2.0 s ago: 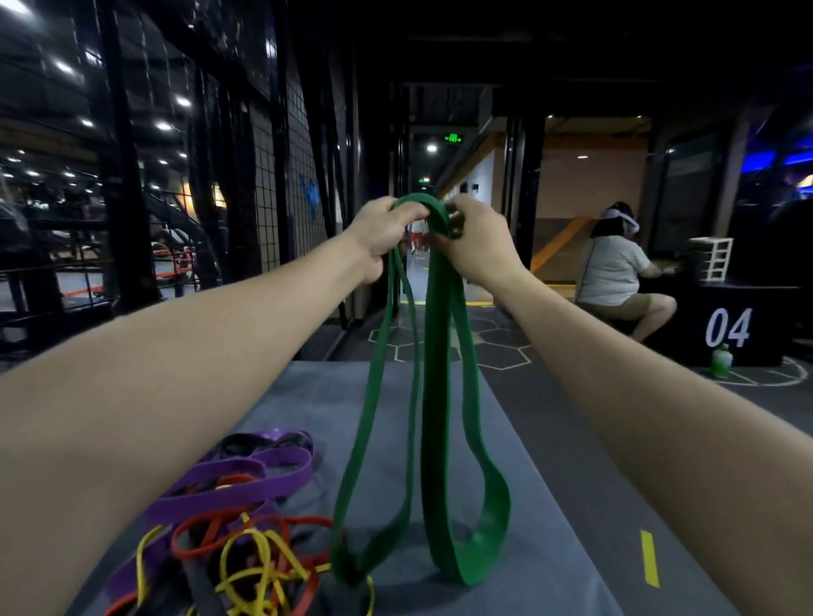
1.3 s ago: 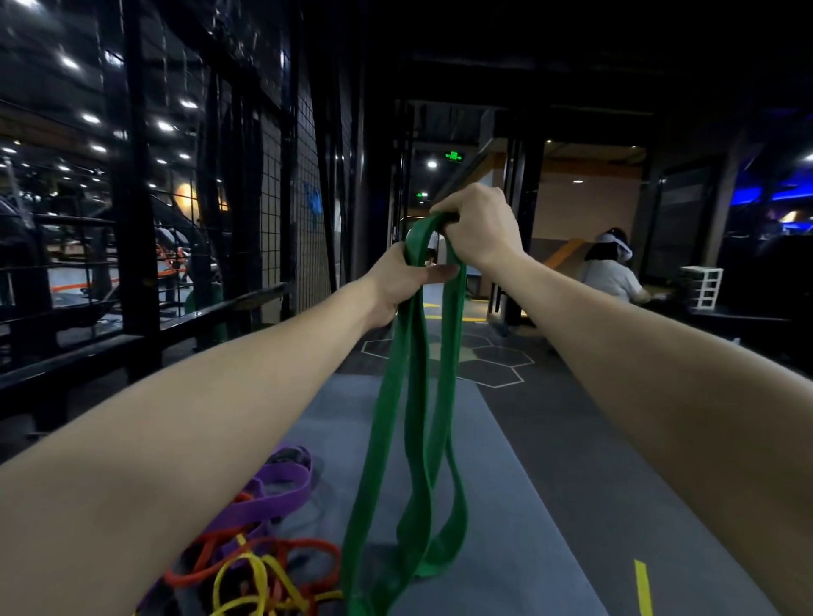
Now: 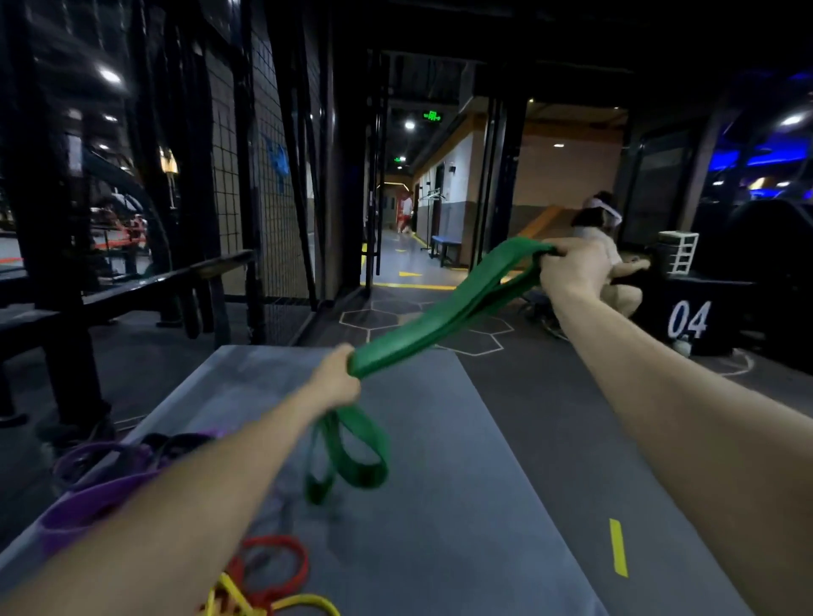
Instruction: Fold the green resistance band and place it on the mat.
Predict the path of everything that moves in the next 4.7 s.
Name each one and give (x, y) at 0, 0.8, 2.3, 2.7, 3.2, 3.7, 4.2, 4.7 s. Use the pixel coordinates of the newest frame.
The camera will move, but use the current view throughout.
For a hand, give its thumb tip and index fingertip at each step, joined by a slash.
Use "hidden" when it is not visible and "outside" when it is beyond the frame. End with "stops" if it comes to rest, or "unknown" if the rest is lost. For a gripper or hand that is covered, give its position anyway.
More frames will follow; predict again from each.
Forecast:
green resistance band: (406, 340) (383, 425) (339, 423) (346, 419) (356, 425) (359, 430) (355, 422) (350, 422)
purple resistance band: (102, 495) (102, 495) (102, 495) (102, 495) (102, 495) (205, 520) (229, 516) (229, 516)
left hand: (352, 385)/(359, 366) (350, 435)/(359, 414) (313, 441)/(324, 415) (287, 435)/(265, 384) (277, 441)/(256, 434) (259, 436)/(227, 467) (275, 421)/(271, 396) (255, 424)/(260, 418)
right hand: (548, 256)/(541, 244) (492, 432)/(494, 420) (355, 446)/(355, 411) (344, 440)/(340, 421) stops

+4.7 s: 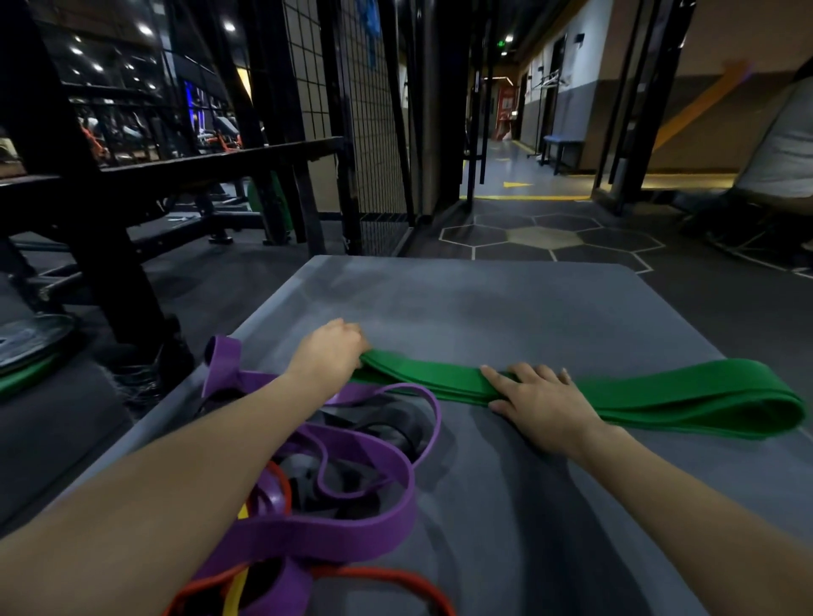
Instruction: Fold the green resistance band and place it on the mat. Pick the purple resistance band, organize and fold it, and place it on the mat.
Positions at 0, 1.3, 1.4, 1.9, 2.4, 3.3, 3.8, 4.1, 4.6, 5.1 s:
green resistance band: (565, 394) (568, 390) (569, 390) (624, 502) stops
purple resistance band: (330, 489) (330, 489) (330, 489) (330, 489) (304, 444) (232, 365) (50, 394) outside (272, 257) (499, 271)
left hand: (355, 358)/(362, 350) (374, 362)/(370, 329) (372, 351)/(373, 317) (324, 401)/(328, 381) (227, 416)/(225, 345) (274, 564)/(236, 392) outside unknown
right hand: (489, 398)/(482, 360) (495, 388)/(484, 350) (495, 390)/(485, 349) (431, 415)/(449, 429) (364, 362)/(344, 339) unknown

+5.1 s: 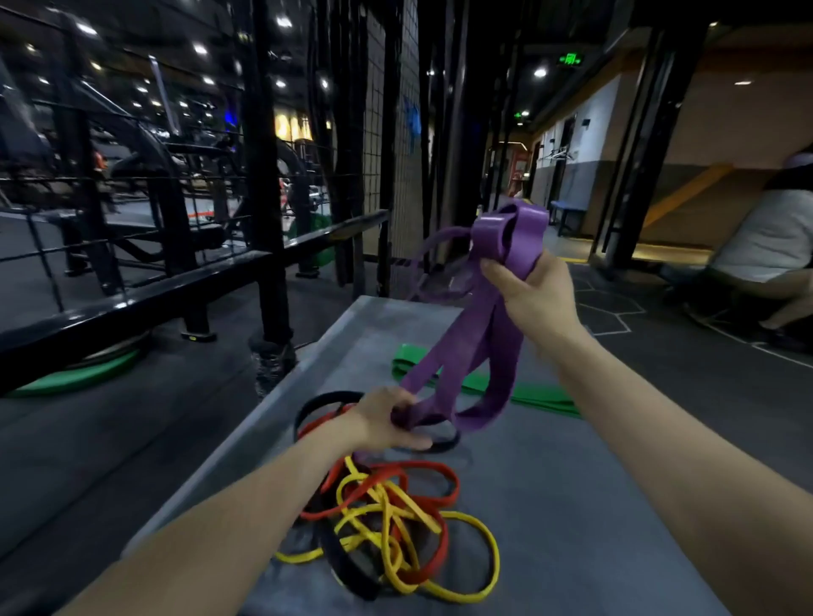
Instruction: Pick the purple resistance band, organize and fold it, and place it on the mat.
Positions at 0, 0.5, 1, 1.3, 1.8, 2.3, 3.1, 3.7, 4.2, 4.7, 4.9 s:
purple resistance band: (483, 324) (467, 328) (474, 316) (519, 425) (516, 494) (552, 479) (574, 511) (575, 508) (563, 510) (565, 520) (569, 511)
black resistance band: (330, 419) (330, 419) (330, 419) (330, 419) (330, 419) (330, 419) (400, 425) (375, 362) (304, 364) (302, 408) (302, 408)
red resistance band: (387, 480) (387, 480) (387, 480) (387, 480) (387, 480) (387, 480) (387, 480) (387, 480) (387, 480) (344, 516) (350, 513)
left hand: (432, 446)/(418, 425) (332, 278)/(345, 281) (368, 216)/(361, 224) (423, 359)/(418, 342) (436, 479)/(438, 464) (345, 454)/(357, 442) (377, 448)/(394, 414) (373, 346)/(375, 349) (304, 300)/(305, 309) (378, 436)/(401, 406) (381, 451)/(403, 421)
right hand: (485, 261)/(490, 268) (514, 294)/(522, 301) (532, 280)/(537, 293) (554, 365)/(579, 384) (533, 455)/(563, 412) (544, 452)/(546, 455) (414, 470)/(402, 463) (429, 472)/(421, 469) (428, 472)/(420, 473) (429, 472)/(424, 467) (431, 476)/(426, 468)

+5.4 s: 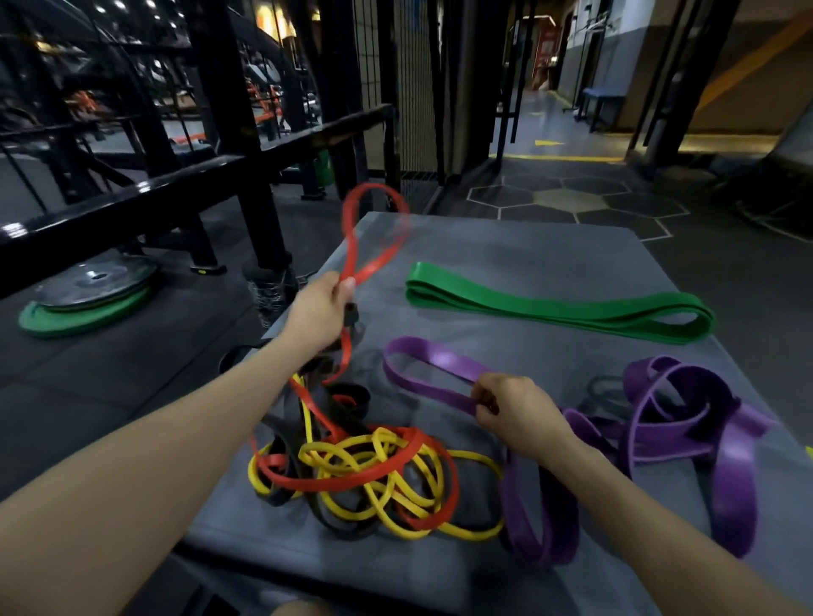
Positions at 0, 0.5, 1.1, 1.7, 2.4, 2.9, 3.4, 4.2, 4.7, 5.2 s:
purple resistance band: (610, 438) (629, 447) (606, 456) (618, 460) (711, 417) outside outside (811, 181) (772, 190) outside
red resistance band: (337, 375) (347, 431) (328, 388) stops
left hand: (351, 279)/(346, 298) (376, 337)/(371, 313) (614, 401)/(603, 385) (634, 390)/(628, 373) outside outside unknown
right hand: (480, 404)/(474, 396) (484, 387)/(483, 383) (754, 431)/(755, 413) (737, 384)/(739, 369) outside unknown

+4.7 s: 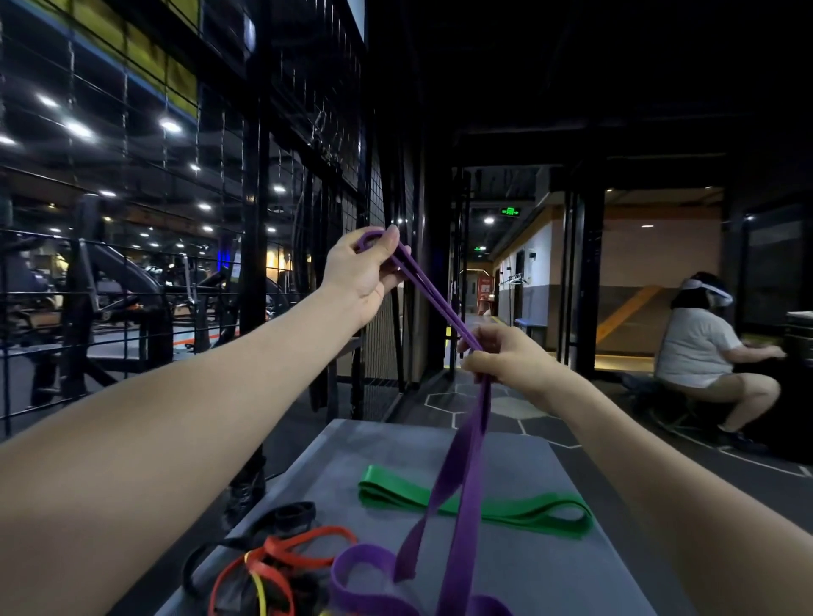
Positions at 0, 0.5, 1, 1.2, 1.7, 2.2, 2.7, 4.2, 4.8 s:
purple resistance band: (473, 438) (515, 448) (525, 463) (529, 472) (514, 511) (499, 469) (557, 438) (546, 488) (585, 429)
left hand: (400, 237)/(393, 231) (378, 250)/(372, 246) (349, 299)/(347, 300) (358, 371)/(357, 376) (489, 397)/(492, 395) (468, 286)/(476, 298) (444, 270)/(456, 272) (492, 324)/(498, 340) (496, 246)/(508, 261)
right hand: (464, 364)/(459, 355) (477, 372)/(488, 367) (507, 382)/(502, 392) (523, 377)/(512, 384) (508, 390)/(498, 392) (508, 396)/(505, 379) (536, 358)/(524, 360) (520, 390)/(530, 372) (561, 325)/(566, 337)

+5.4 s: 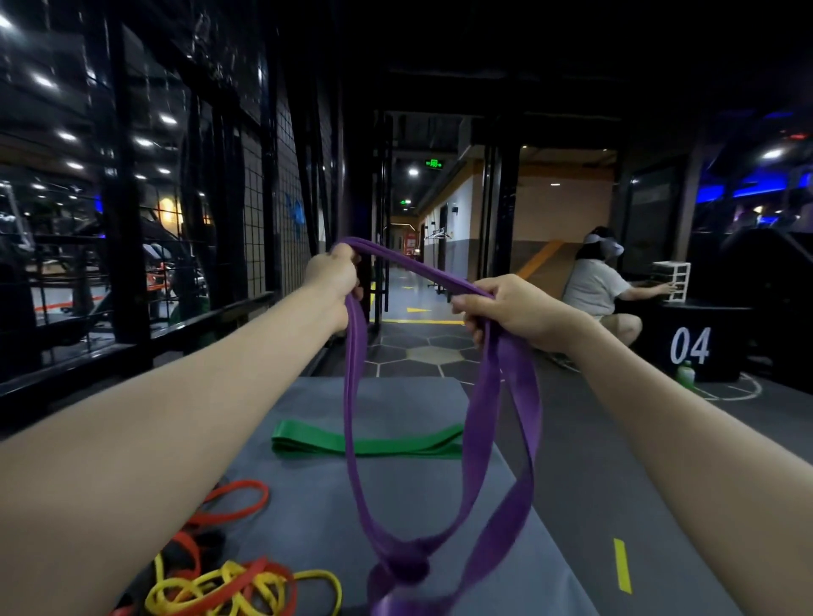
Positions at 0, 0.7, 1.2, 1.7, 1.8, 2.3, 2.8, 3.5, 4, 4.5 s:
purple resistance band: (485, 413) (443, 424) (397, 439) (335, 486) (326, 490) (296, 505) (292, 501) (323, 502) (342, 448) (410, 385)
left hand: (350, 251)/(362, 260) (476, 330)/(463, 312) (359, 277)/(366, 289) (276, 339)/(283, 345) (270, 340)/(276, 350) (242, 357)/(254, 365) (216, 360)/(233, 368) (241, 361)/(251, 367) (330, 309)/(333, 314) (392, 251)/(393, 249)
right hand: (450, 303)/(454, 315) (463, 275)/(462, 299) (436, 398)/(436, 399) (399, 464)/(400, 466) (398, 488)/(393, 489) (430, 486)/(443, 485) (470, 489)/(466, 477) (494, 522)/(495, 504) (367, 346)/(379, 344) (405, 243)/(396, 246)

